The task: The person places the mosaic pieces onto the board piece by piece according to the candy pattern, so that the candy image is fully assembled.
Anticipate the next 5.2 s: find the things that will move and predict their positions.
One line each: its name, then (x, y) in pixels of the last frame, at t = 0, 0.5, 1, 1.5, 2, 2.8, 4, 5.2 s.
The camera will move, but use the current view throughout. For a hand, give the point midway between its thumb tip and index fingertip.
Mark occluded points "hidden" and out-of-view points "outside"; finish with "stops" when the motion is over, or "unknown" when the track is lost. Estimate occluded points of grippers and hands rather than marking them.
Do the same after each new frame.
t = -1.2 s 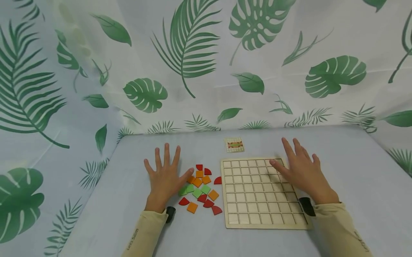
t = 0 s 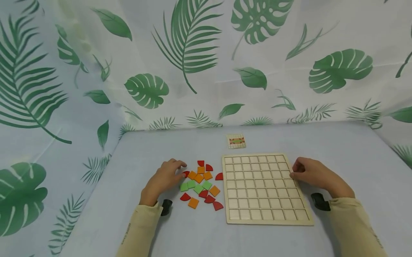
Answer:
red quarter-circle tile: (186, 173) (186, 173) (187, 171) (189, 170) (193, 170) (188, 166) (266, 156) (288, 173)
left hand: (193, 172) (192, 175) (194, 173) (197, 173) (199, 169) (197, 166) (272, 158) (290, 174)
right hand: (299, 173) (299, 173) (299, 173) (299, 173) (296, 167) stops

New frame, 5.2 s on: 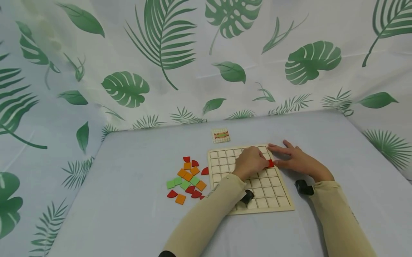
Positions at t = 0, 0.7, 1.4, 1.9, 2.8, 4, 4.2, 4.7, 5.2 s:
orange square tile: (187, 166) (187, 166) (187, 166) (187, 166) (187, 165) (200, 151) (209, 151) (231, 151) (250, 155)
left hand: (272, 164) (269, 155) (202, 139) (189, 157) (192, 165) (205, 149) (214, 149) (234, 150) (253, 153)

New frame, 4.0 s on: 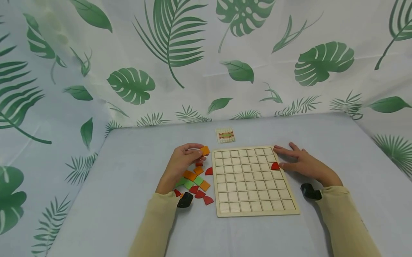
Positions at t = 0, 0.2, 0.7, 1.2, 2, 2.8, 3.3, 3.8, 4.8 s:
orange square tile: (205, 151) (215, 151) (237, 152) (256, 156) (276, 173) stops
left hand: (210, 149) (219, 149) (240, 151) (260, 155) (281, 171) (282, 172) (265, 164) (222, 146) (199, 158)

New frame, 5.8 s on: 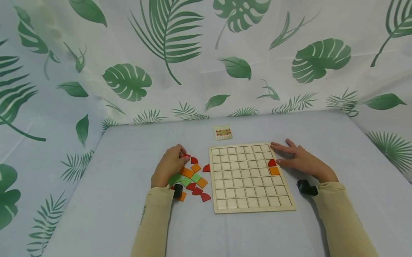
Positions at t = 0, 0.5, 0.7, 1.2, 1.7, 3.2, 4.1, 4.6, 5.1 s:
red quarter-circle tile: (186, 156) (187, 150) (199, 146) (224, 152) (249, 153) (280, 180) stops
left hand: (195, 156) (195, 149) (204, 147) (227, 152) (252, 153) (283, 178) (281, 176) (280, 167) (250, 154)

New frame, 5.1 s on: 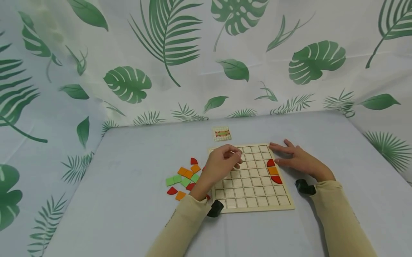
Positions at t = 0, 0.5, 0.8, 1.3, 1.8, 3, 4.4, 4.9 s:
red quarter-circle tile: (194, 161) (194, 161) (194, 161) (194, 161) (194, 161) (193, 160) (232, 133) (257, 149)
left hand: (248, 154) (207, 148) (197, 146) (196, 150) (200, 156) (199, 161) (237, 132) (261, 147)

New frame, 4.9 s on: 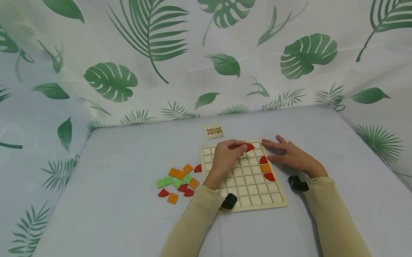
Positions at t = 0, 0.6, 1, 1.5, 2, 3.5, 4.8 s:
red quarter-circle tile: (249, 147) (253, 159) stops
light green tile: (161, 183) (161, 183) (161, 183) (161, 183) (161, 183) (159, 183) (157, 167)
left hand: (254, 145) (257, 156) (258, 158) (258, 159) (254, 154) (169, 174) (164, 166)

